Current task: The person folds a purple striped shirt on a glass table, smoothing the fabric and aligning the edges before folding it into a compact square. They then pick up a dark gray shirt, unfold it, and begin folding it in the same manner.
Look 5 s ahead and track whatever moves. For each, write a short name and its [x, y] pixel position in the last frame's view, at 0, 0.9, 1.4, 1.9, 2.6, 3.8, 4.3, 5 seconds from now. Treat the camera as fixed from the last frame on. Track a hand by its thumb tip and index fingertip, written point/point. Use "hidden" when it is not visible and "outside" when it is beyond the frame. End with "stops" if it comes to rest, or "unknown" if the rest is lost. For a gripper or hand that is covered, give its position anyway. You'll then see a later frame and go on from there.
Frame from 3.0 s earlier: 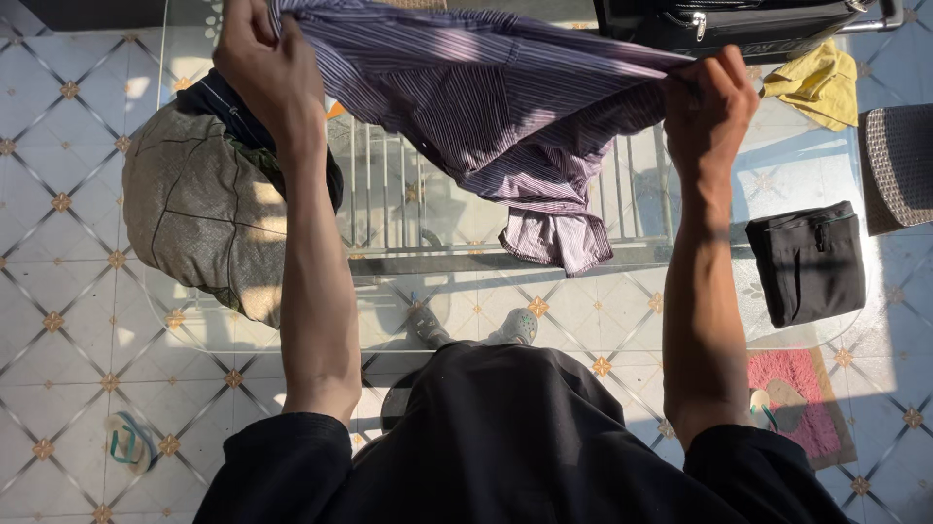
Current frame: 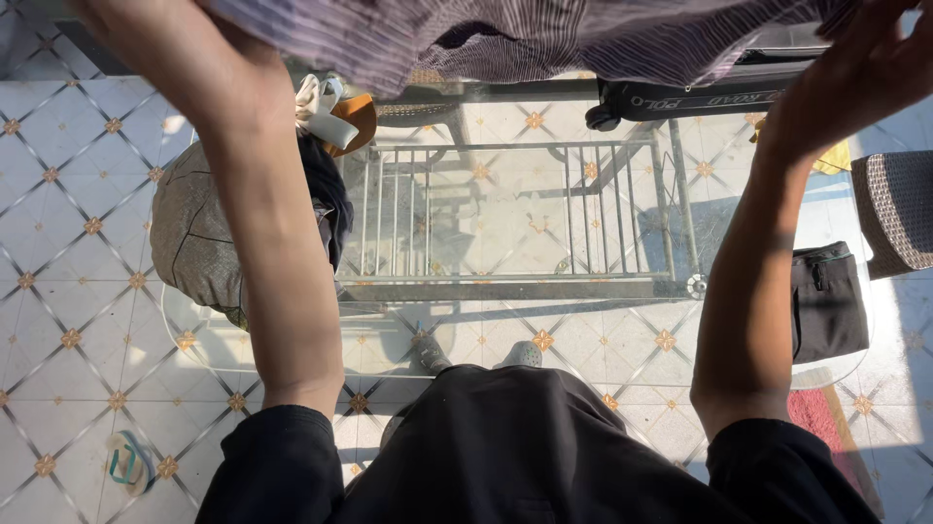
purple striped shirt: [510, 36] [504, 241] [511, 241] [516, 244] [507, 235] [507, 225] stops
right hand: [851, 4]/outside [622, 372]/[617, 361] [559, 233]/[551, 232] [516, 171]/[490, 174] [479, 151]/[460, 157] [466, 122]/[464, 103] [540, 139]/[548, 135] [536, 153]/[531, 143]

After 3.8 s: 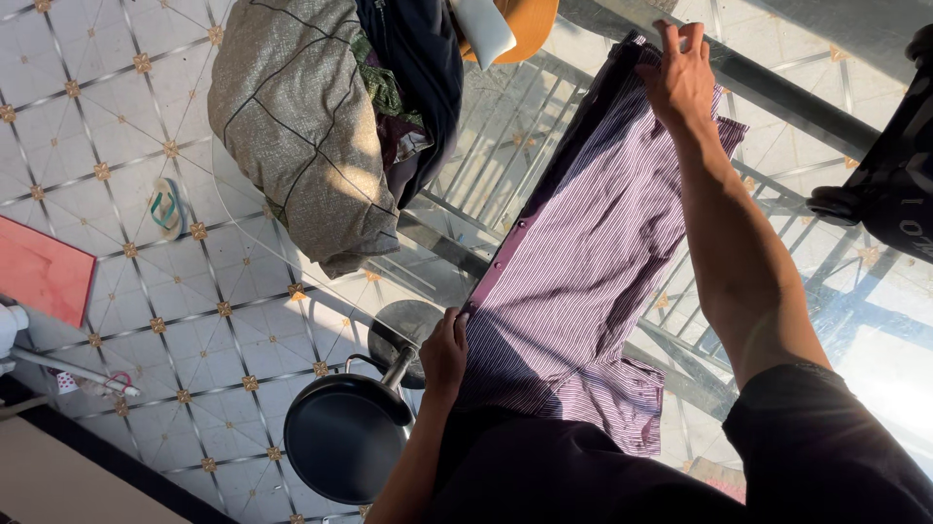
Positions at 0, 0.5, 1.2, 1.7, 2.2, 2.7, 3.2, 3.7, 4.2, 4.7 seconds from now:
left hand: [464, 316]/[460, 311] [542, 244]/[539, 234] [618, 170]/[672, 142] [668, 154]/[683, 139] [748, 89]/[732, 78] [649, 73]/[642, 49] [640, 55]/[628, 44] [639, 38]/[633, 27] [575, 153]/[550, 145] [553, 169]/[536, 172]
right hand: [644, 66]/[664, 33] [724, 149]/[741, 146] [701, 181]/[706, 161] [738, 141]/[744, 148] [737, 127]/[736, 133] [736, 138]/[744, 144] [732, 152]/[742, 156] [757, 138]/[766, 142] [718, 178]/[723, 199] [699, 206]/[709, 216]

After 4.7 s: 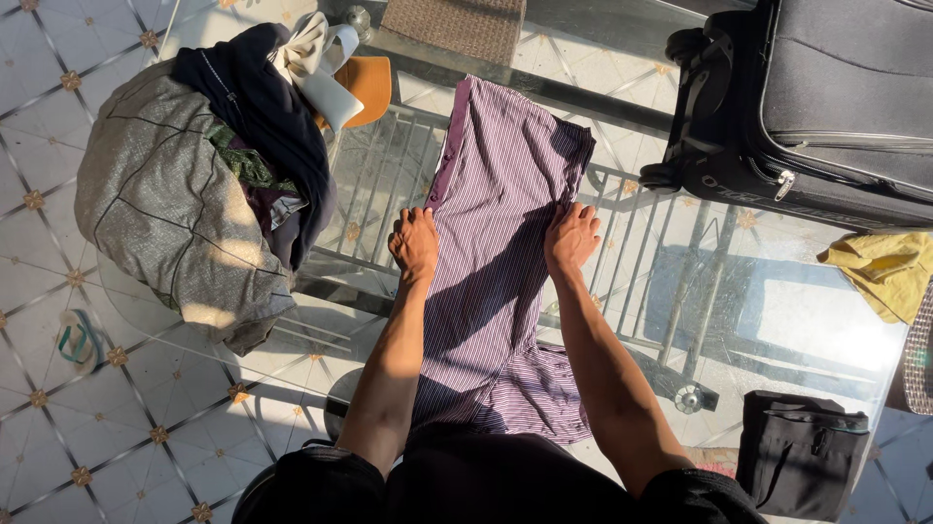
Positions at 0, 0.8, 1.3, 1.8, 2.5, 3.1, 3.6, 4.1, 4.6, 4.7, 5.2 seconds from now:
purple striped shirt: [488, 262] [474, 278] [472, 278] [479, 259] [453, 286] [477, 289] [489, 303] [487, 327] [495, 316] [494, 299] [479, 289]
left hand: [430, 210]/[418, 217] [412, 323]/[398, 319] [396, 358]/[388, 355] [409, 297]/[392, 279] [382, 436]/[374, 427] [395, 423]/[373, 407] [401, 425]/[379, 408] [392, 423]/[373, 415] [464, 445]/[460, 431] [474, 430]/[483, 414] [453, 410]/[469, 400]
right hand: [559, 207]/[572, 213] [531, 341]/[541, 341] [515, 359]/[531, 352] [557, 326]/[568, 317] [493, 395]/[489, 380] [550, 419]/[548, 399] [586, 431]/[592, 420] [608, 437]/[604, 426] [612, 390]/[634, 384] [605, 369]/[629, 368] [608, 368]/[625, 370]

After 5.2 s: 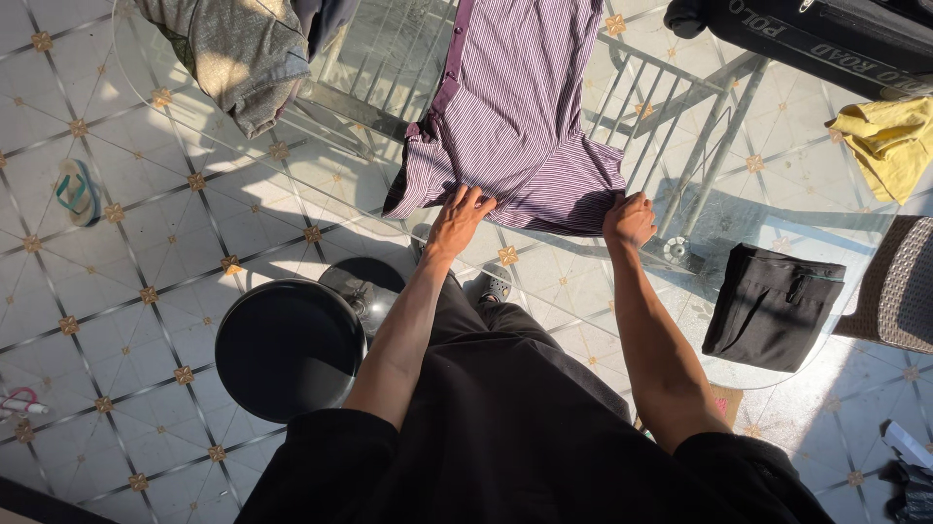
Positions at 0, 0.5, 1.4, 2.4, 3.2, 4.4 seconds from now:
purple striped shirt: [518, 87] [515, 90] [484, 64] [486, 70] [488, 66] [493, 60]
left hand: [476, 208]/[493, 198] [424, 185]/[402, 170] [364, 205]/[377, 205] [397, 220]/[397, 219] [389, 213]/[388, 214] [369, 196]/[401, 174]
right hand: [620, 194]/[635, 199] [517, 221]/[534, 188] [386, 231]/[405, 167] [385, 197]/[424, 161] [395, 192]/[407, 164] [399, 228]/[407, 175]

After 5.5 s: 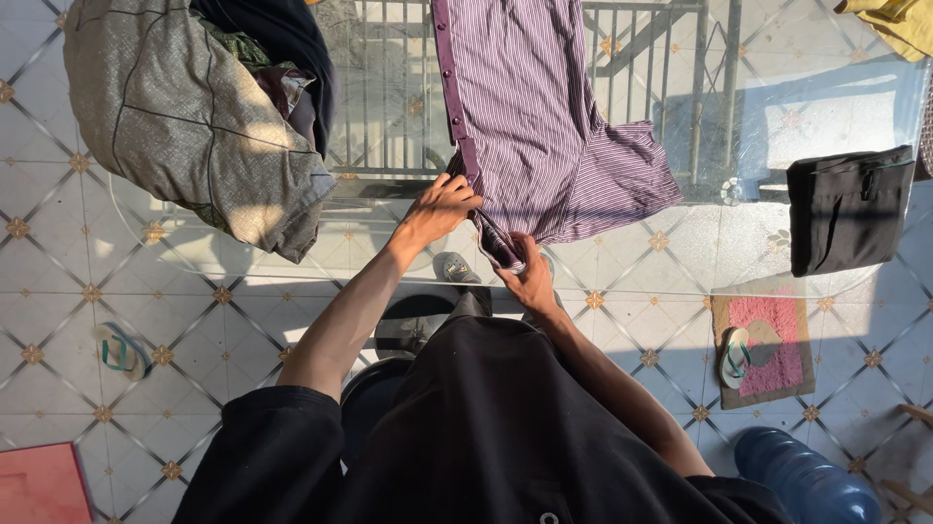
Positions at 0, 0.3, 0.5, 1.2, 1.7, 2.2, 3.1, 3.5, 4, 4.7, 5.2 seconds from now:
left hand: [464, 213]/[477, 204] [485, 203]/[484, 197] [503, 190]/[482, 178] [511, 180]/[491, 168] [513, 227]/[533, 199] [558, 230]/[549, 199] [508, 243]/[535, 215] [543, 236]/[521, 215] [548, 239]/[558, 212] [545, 233]/[542, 219] [526, 231]/[515, 197]
right hand: [497, 269]/[513, 235] [532, 240]/[536, 230] [545, 223]/[547, 219] [512, 223]/[526, 183] [529, 233]/[525, 204] [653, 202]/[661, 209] [649, 190]/[646, 194] [645, 195]/[641, 196] [650, 194]/[646, 186] [554, 231]/[529, 202] [558, 237]/[536, 203]

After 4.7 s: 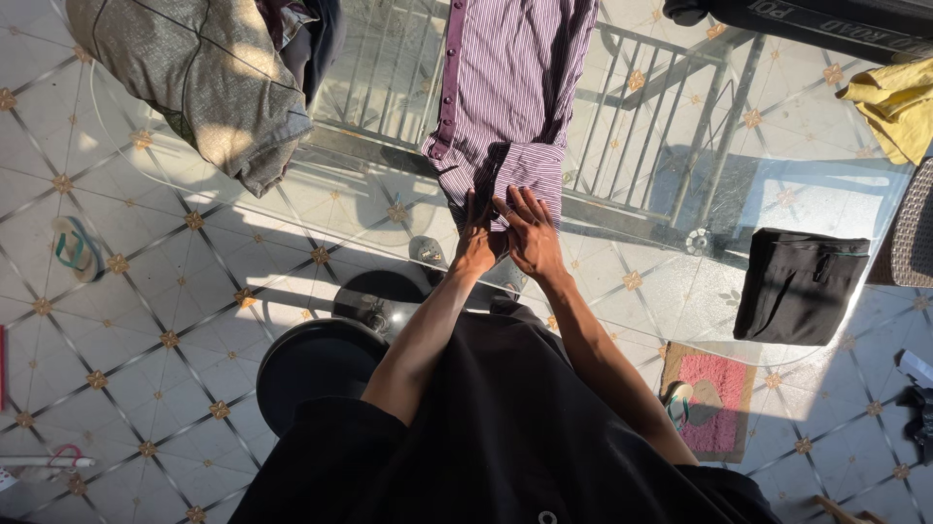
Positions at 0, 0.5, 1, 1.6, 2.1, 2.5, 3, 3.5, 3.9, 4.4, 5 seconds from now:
purple striped shirt: [510, 90] [499, 92] [506, 82] [523, 84] [525, 89] [534, 68] [516, 66] [510, 88] [508, 85] [510, 89] [510, 77]
left hand: [511, 234]/[512, 220] [494, 228]/[490, 191] [503, 212]/[500, 196] [529, 193]/[503, 195] [490, 194]/[474, 195] [507, 183]/[499, 158] [571, 107]/[531, 87] [559, 112]/[544, 82] [550, 117]/[544, 101] [550, 123]/[533, 116] [523, 118]/[512, 98]
right hand: [513, 231]/[495, 196] [517, 239]/[502, 199] [523, 225]/[513, 198] [582, 192]/[582, 180] [587, 188]/[586, 181] [597, 121]/[603, 127] [592, 18]/[597, 47] [568, 12]/[588, 21] outside outside [578, 24]/outside

